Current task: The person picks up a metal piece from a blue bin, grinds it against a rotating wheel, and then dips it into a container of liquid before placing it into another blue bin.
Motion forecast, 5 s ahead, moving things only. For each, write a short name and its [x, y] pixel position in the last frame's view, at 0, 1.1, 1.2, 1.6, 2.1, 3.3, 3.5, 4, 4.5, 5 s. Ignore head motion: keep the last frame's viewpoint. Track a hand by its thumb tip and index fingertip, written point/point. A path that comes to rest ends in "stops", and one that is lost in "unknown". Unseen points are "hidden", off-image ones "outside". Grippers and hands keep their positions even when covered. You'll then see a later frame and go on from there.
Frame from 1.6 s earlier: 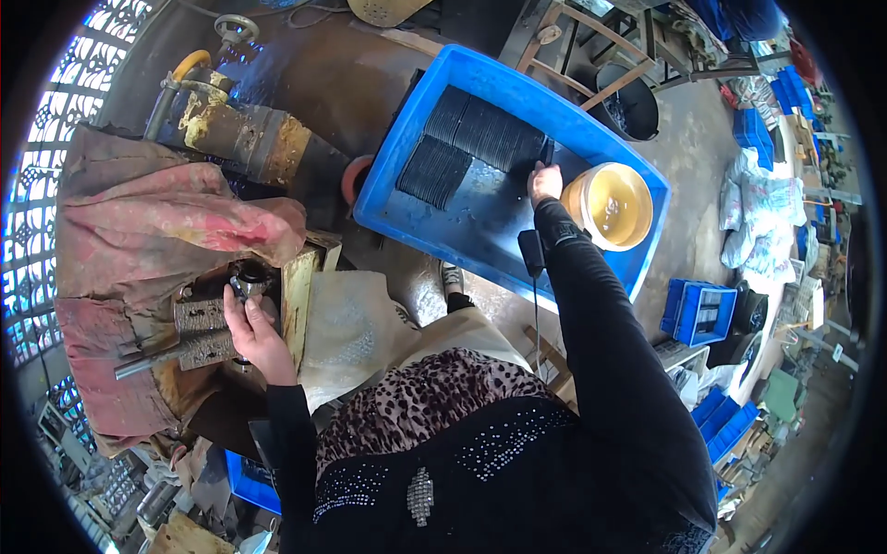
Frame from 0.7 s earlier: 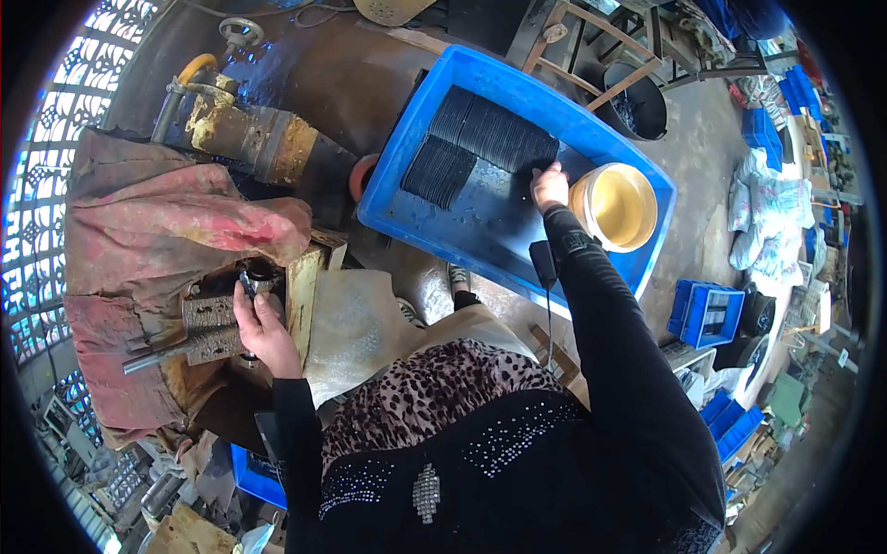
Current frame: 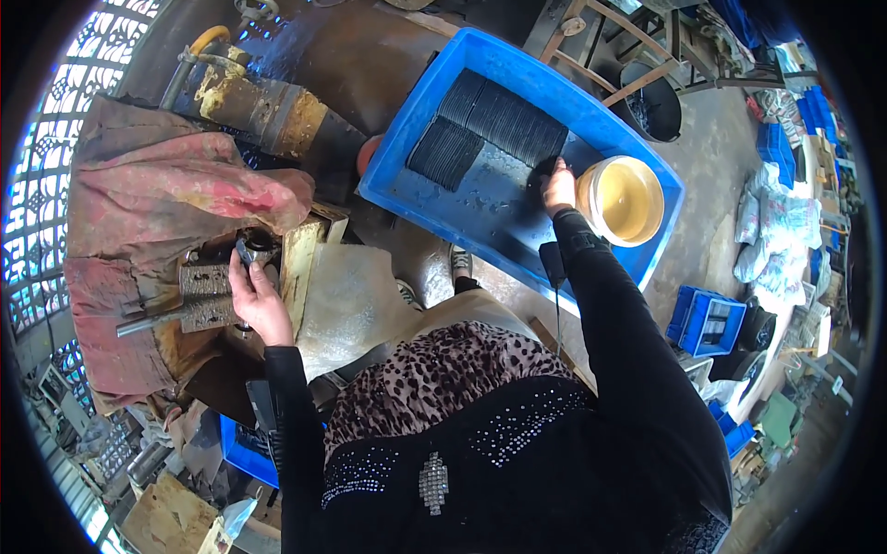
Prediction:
hinged metal grinding fixture with lever: [208, 296] [208, 296] [208, 296] [208, 296] [208, 296] [208, 296] [208, 296] [206, 320] [235, 327] [243, 336]
small bunch of flat metal blades: [251, 255] hidden hidden hidden hidden [120, 305] [120, 306] [123, 319] [280, 403] [286, 380]
left hand: [252, 265]/[236, 250] [230, 379]/[205, 371] [247, 384]/[214, 372] [243, 385]/[222, 375] [209, 368]/[177, 375] [235, 381]/[217, 377] [235, 380]/[218, 376] [227, 386]/[213, 380] [229, 347]/[222, 338] [249, 346]/[253, 351]
right hand: [542, 178]/[560, 159] [131, 301]/[120, 267] [135, 307]/[131, 276] [134, 303]/[137, 279] [190, 362]/[209, 358] [126, 308]/[128, 295] [124, 309]/[127, 296] [131, 332]/[131, 314] [286, 404]/[278, 401] [289, 391]/[290, 388]

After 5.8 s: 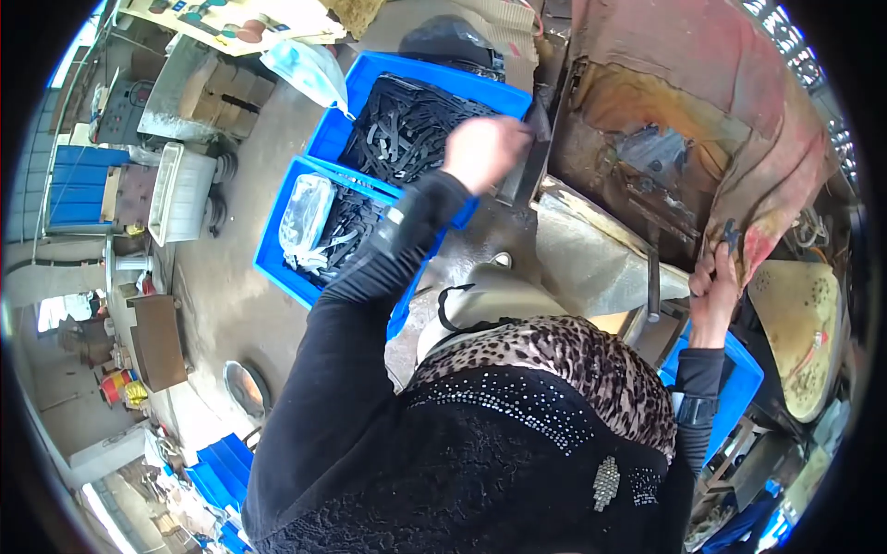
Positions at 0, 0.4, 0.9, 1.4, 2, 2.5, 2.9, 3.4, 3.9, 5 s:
hinged metal grinding fixture with lever: [663, 215] [663, 215] [663, 215] [663, 215] [663, 215] [663, 215] [663, 215] [663, 215] [663, 215] [663, 169]
small bunch of flat metal blades: [729, 238] [725, 253] [717, 262] [712, 256] [710, 261] [714, 276] [724, 257] [712, 225] [672, 290] [718, 155]
dark flat metal blade: hidden hidden hidden hidden hidden hidden [392, 126] [664, 179] [637, 146] hidden
left hand: [524, 141]/[521, 143] [397, 150]/[395, 153] [370, 144]/[370, 140] [376, 129]/[384, 123] [385, 138]/[390, 133] [414, 145]/[408, 139] [394, 124]/[397, 117] [671, 186]/[670, 179] [602, 146]/[619, 145] [514, 122]/[533, 108]
right hand: [724, 247]/[716, 245] [721, 264]/[710, 264] [713, 270]/[702, 267] [739, 270]/[699, 246] [724, 265]/[700, 253] [721, 284]/[703, 270] [716, 270]/[706, 256] [690, 226]/[691, 216] [651, 291]/[667, 270] [719, 171]/[728, 158]

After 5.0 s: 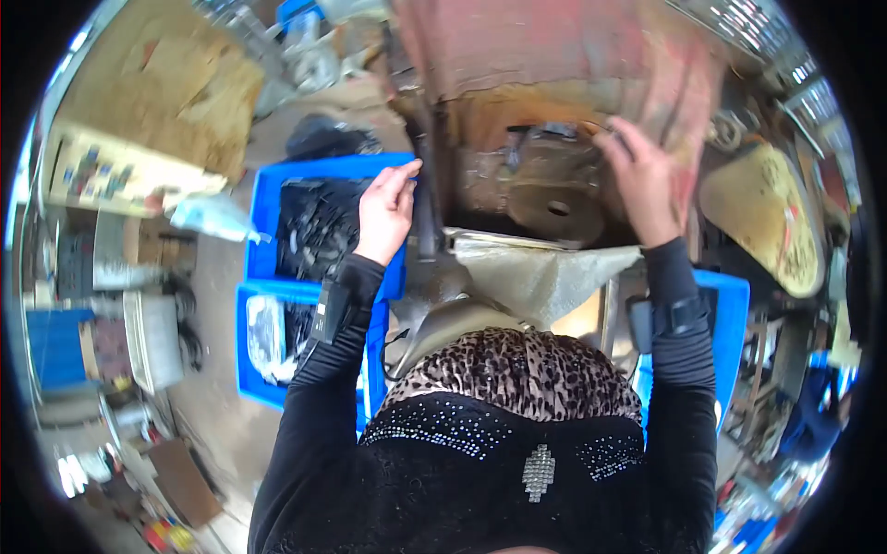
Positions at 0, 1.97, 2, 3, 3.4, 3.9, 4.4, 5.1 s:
hinged metal grinding fixture with lever: [557, 163] [575, 145] stops
small bunch of flat metal blades: [599, 127] [663, 199] [665, 200] [635, 182] [631, 184] [632, 185] [624, 193] [629, 201]
left hand: [409, 184]/[420, 165] [359, 224]/[362, 216] [357, 223]/[361, 216] [499, 192]/[519, 176] [509, 189]/[519, 178] [507, 193]/[524, 182] [480, 184]/[485, 155] [357, 242]/[346, 235]
right hand: [605, 142]/[610, 125] [654, 211]/[657, 212] [656, 211]/[658, 212] [629, 199]/[629, 202] [626, 197]/[630, 202] [629, 196]/[631, 198] [623, 200]/[627, 203] [627, 209]/[631, 214]

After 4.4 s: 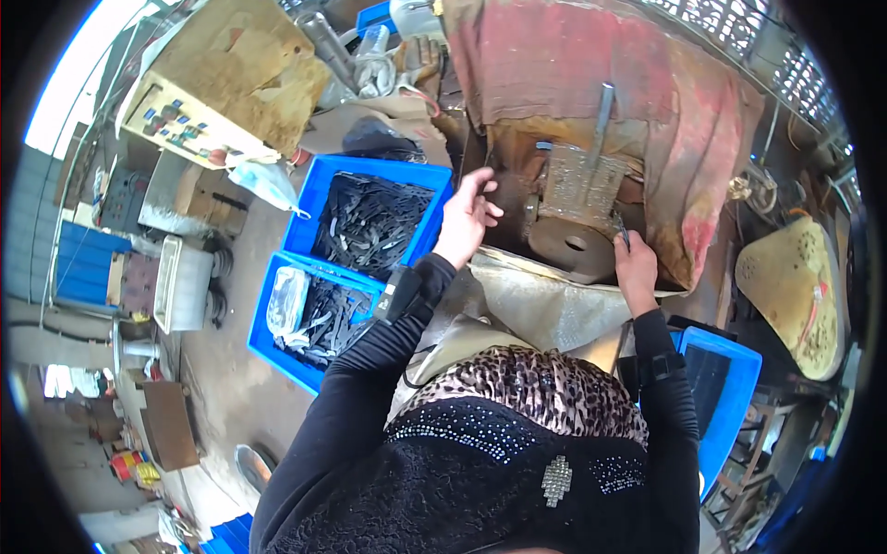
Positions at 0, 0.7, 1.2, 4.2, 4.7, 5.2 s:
small bunch of flat metal blades: [621, 231] [627, 241] [625, 245] hidden [657, 239] [659, 241]
left hand: [485, 202]/[493, 179] [383, 241]/[376, 233] [369, 19]/[326, 6] [382, 58]/[360, 41] [378, 52]/[327, 50] [347, 34]/[303, 56]
right hand: [618, 238]/[623, 242] [623, 247]/[628, 254] [623, 249]/[628, 257] [610, 223]/[611, 230] [648, 242]/[648, 241] [650, 245]/[650, 244]

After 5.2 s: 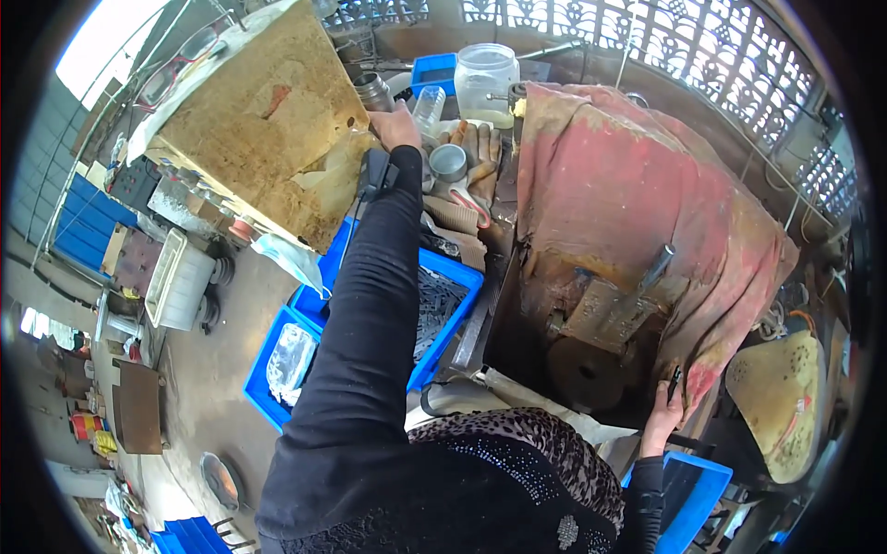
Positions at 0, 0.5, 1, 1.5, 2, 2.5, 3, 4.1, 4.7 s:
small bunch of flat metal blades: [674, 381] [674, 384] [680, 380] [684, 364] stops
small round metal cup: [448, 162] [448, 162] [456, 156] [355, 312] [317, 378] [309, 363] [271, 358] [324, 373] [276, 344]
clear plastic food container: [291, 360] [291, 360] [291, 360] [291, 360] [291, 360] [291, 360] [293, 353] [332, 372] [271, 336]
left hand: [407, 98]/[352, 110] [421, 103]/[360, 112] [461, 168]/[441, 139] [386, 315]/[344, 276] [332, 383]/[307, 372] [324, 369]/[303, 359] [278, 358]/[267, 358] [324, 374]/[325, 369] [284, 357]/[270, 337]
right hand: [664, 383]/[664, 381] [663, 386]/[661, 384] [669, 381]/[671, 372] [672, 371]/[676, 361] stops

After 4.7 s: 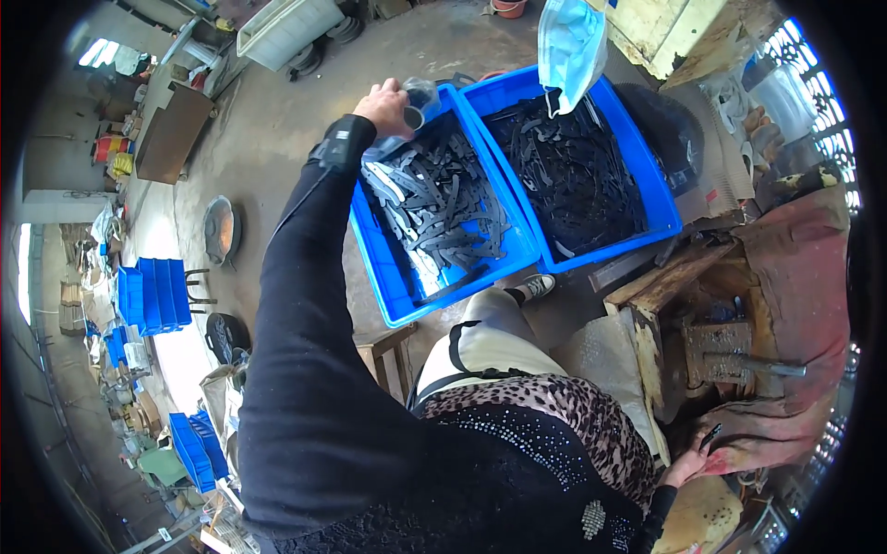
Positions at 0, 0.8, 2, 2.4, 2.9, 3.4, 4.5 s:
small bunch of flat metal blades: [710, 438] [710, 441] [711, 434] [703, 436] [713, 444] [804, 365] [762, 430]
small round metal cup: [412, 118] [440, 162] [468, 185] [479, 191] [499, 203] [528, 221] hidden
clear plastic food container: [412, 105] [409, 127] stops
left hand: [410, 137]/[404, 106] [442, 182]/[438, 149] [468, 193]/[455, 155] [576, 180]/[563, 196] [733, 282]/[737, 278] [702, 318]/[715, 313] [704, 313]/[720, 307]
right hand: [703, 433]/[710, 429] [702, 436]/[706, 433] [704, 432]/[708, 428] [695, 435]/[698, 431] [708, 437]/[708, 437] [800, 361]/[803, 363] [759, 424]/[759, 415]

